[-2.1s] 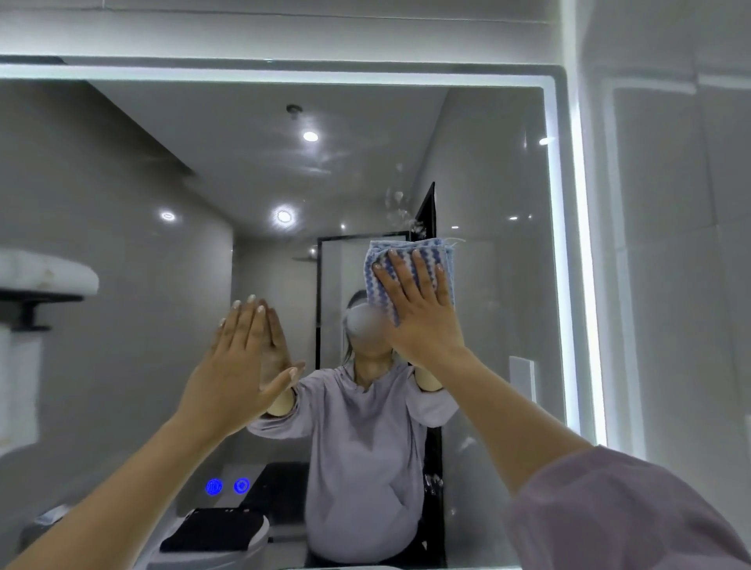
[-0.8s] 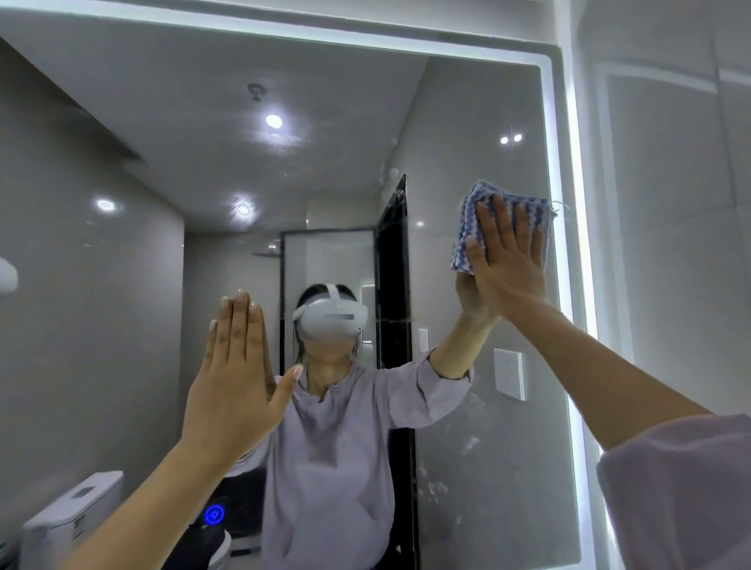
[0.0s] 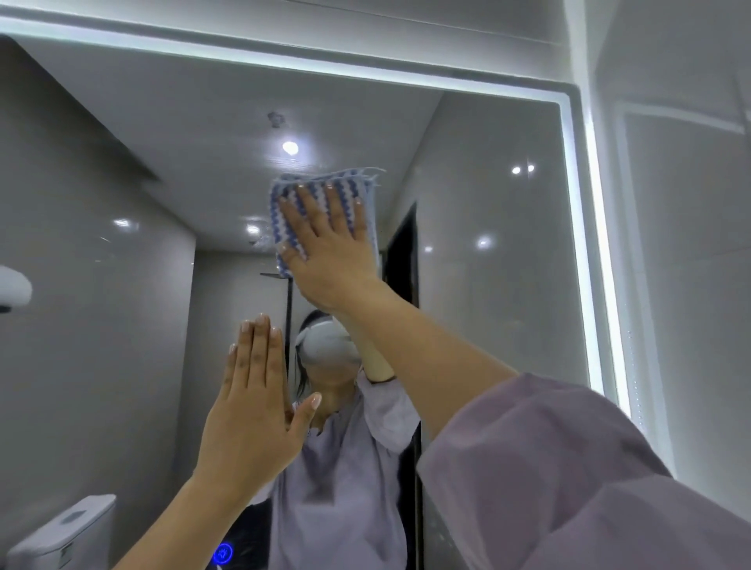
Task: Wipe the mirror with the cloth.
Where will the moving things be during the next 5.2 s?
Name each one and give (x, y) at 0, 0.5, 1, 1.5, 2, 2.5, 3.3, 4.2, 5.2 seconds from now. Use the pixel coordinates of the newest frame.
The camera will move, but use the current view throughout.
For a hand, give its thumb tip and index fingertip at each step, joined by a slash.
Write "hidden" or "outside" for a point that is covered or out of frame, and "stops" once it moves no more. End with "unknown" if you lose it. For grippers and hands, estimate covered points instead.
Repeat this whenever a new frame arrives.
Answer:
blue and white striped cloth: (325, 221) (354, 202) (538, 207) (544, 212) (422, 190) (315, 204) (501, 203) (452, 261) (554, 296)
right hand: (285, 241)/(291, 190) (322, 218)/(326, 173) (505, 209)/(528, 177) (501, 207)/(536, 179) (381, 191)/(408, 146) (280, 217)/(278, 172) (468, 209)/(487, 173) (416, 276)/(435, 233) (524, 313)/(534, 269)

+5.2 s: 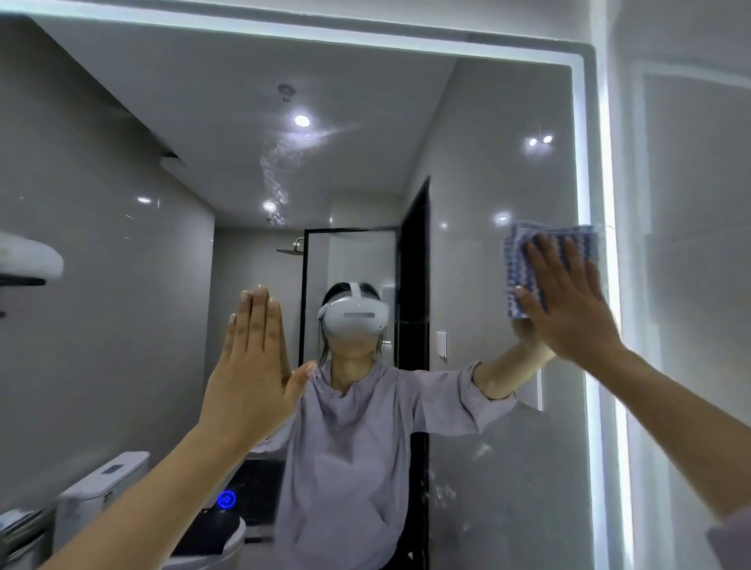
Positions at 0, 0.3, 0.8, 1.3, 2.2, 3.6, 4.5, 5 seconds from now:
blue and white striped cloth: (552, 270) (581, 276) (548, 281) (404, 289) (404, 319) (561, 338) (559, 340) (522, 350)
right hand: (520, 287)/(534, 243) (547, 291)/(564, 249) (512, 294)/(537, 254) (363, 311)/(384, 259) (371, 348)/(378, 298) (531, 347)/(550, 315) (526, 347)/(552, 315) (480, 362)/(512, 322)

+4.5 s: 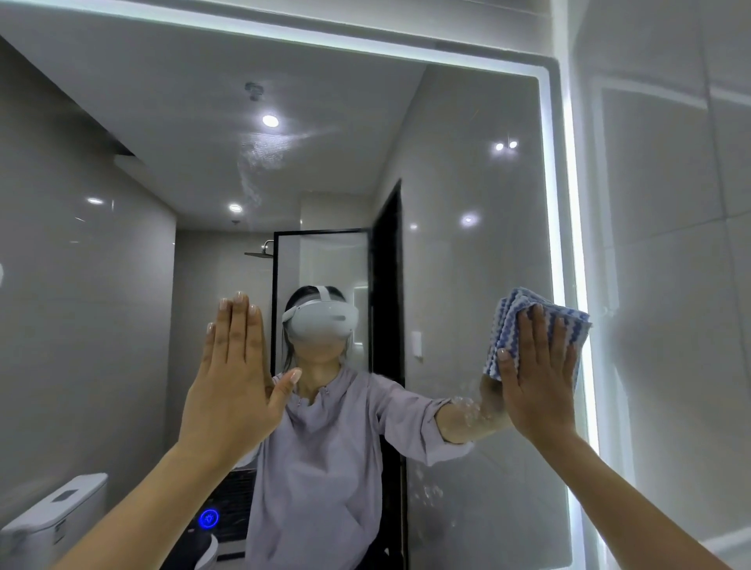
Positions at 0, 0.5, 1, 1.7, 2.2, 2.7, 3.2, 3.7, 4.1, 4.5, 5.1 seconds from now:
blue and white striped cloth: (535, 337) (501, 348) (422, 370) (388, 384) (432, 386) (541, 393) (547, 394) (387, 405) (363, 413) (391, 416) (497, 423)
right hand: (505, 345)/(527, 314) (463, 361)/(491, 321) (383, 390)/(402, 342) (349, 412)/(364, 357) (399, 413)/(405, 362) (508, 404)/(528, 362) (511, 406)/(534, 370) (348, 435)/(364, 379) (323, 446)/(336, 389) (355, 453)/(361, 398) (465, 446)/(478, 396)

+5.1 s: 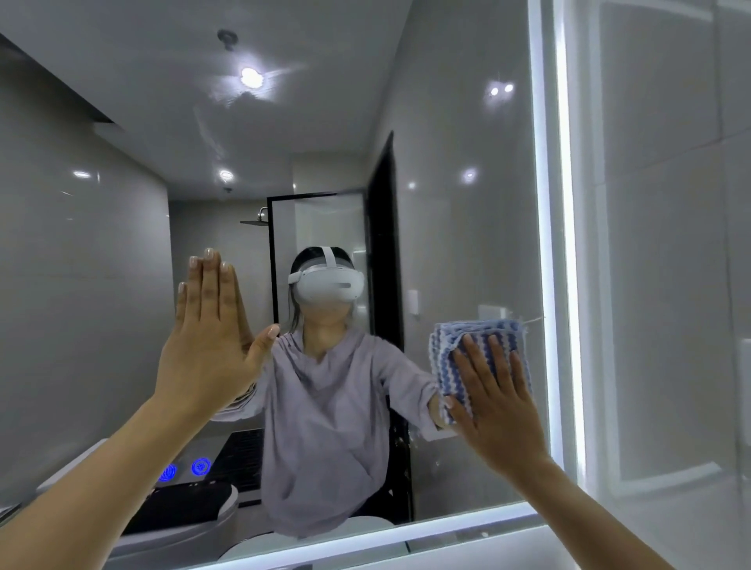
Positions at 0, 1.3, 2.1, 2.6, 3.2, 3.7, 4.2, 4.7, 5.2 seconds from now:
blue and white striped cloth: (480, 369) (440, 401) (363, 424) (455, 440) (545, 446) (488, 476) (381, 506) (319, 526) (387, 501)
right hand: (449, 392)/(461, 344) (394, 425)/(426, 375) (326, 458)/(338, 405) (420, 468)/(434, 414) (509, 457)/(537, 429) (445, 489)/(483, 456) (340, 538)/(365, 482) (287, 565)/(293, 503) (358, 534)/(361, 481)

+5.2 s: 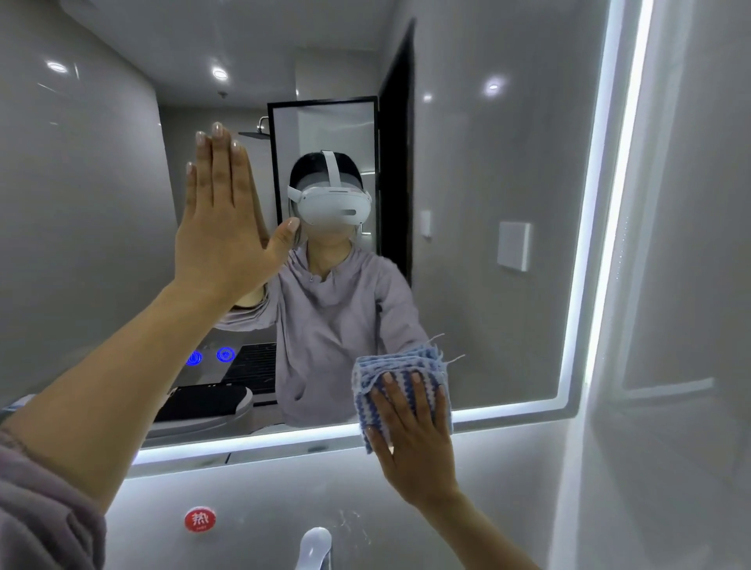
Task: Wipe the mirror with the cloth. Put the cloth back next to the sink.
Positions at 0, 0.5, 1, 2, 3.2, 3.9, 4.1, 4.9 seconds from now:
blue and white striped cloth: (402, 395) (513, 385) (561, 378) (584, 207) (466, 134) (379, 185) (381, 197) (388, 234)
left hand: (296, 216)/(230, 138) (294, 215)/(234, 140) (293, 215)/(233, 138) (293, 214)/(230, 139) (292, 212)/(230, 139) (294, 212)/(229, 139) (294, 216)/(229, 138) (306, 348)/(264, 282)
right hand: (375, 420)/(378, 377) (481, 403)/(498, 361) (528, 392)/(553, 356) (544, 222)/(581, 183) (415, 149)/(458, 95) (329, 218)/(355, 157) (334, 229)/(356, 170) (367, 252)/(368, 211)

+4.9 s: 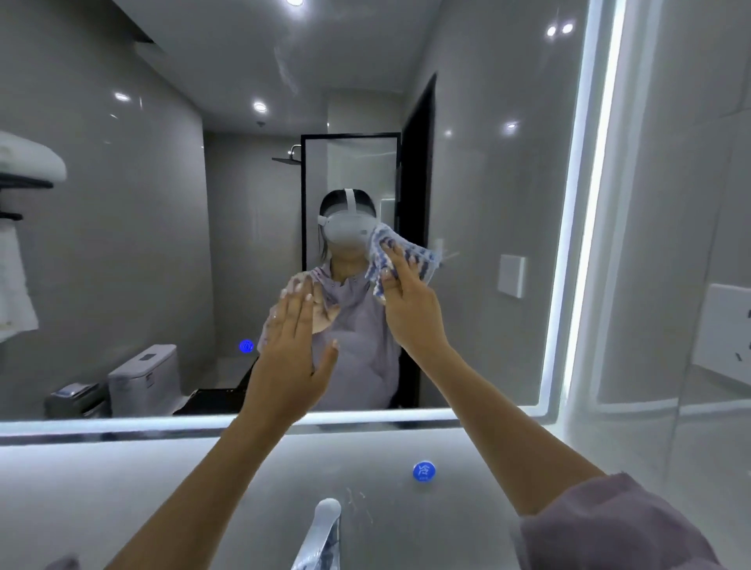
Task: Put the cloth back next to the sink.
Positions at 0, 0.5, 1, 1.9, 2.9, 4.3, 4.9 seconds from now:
blue and white striped cloth: (401, 261) (395, 449) outside outside outside outside outside
left hand: (338, 340)/(309, 291) (343, 452)/(361, 470) outside outside outside outside outside
right hand: (385, 274)/(387, 243) (424, 409)/(392, 415) outside outside outside outside outside

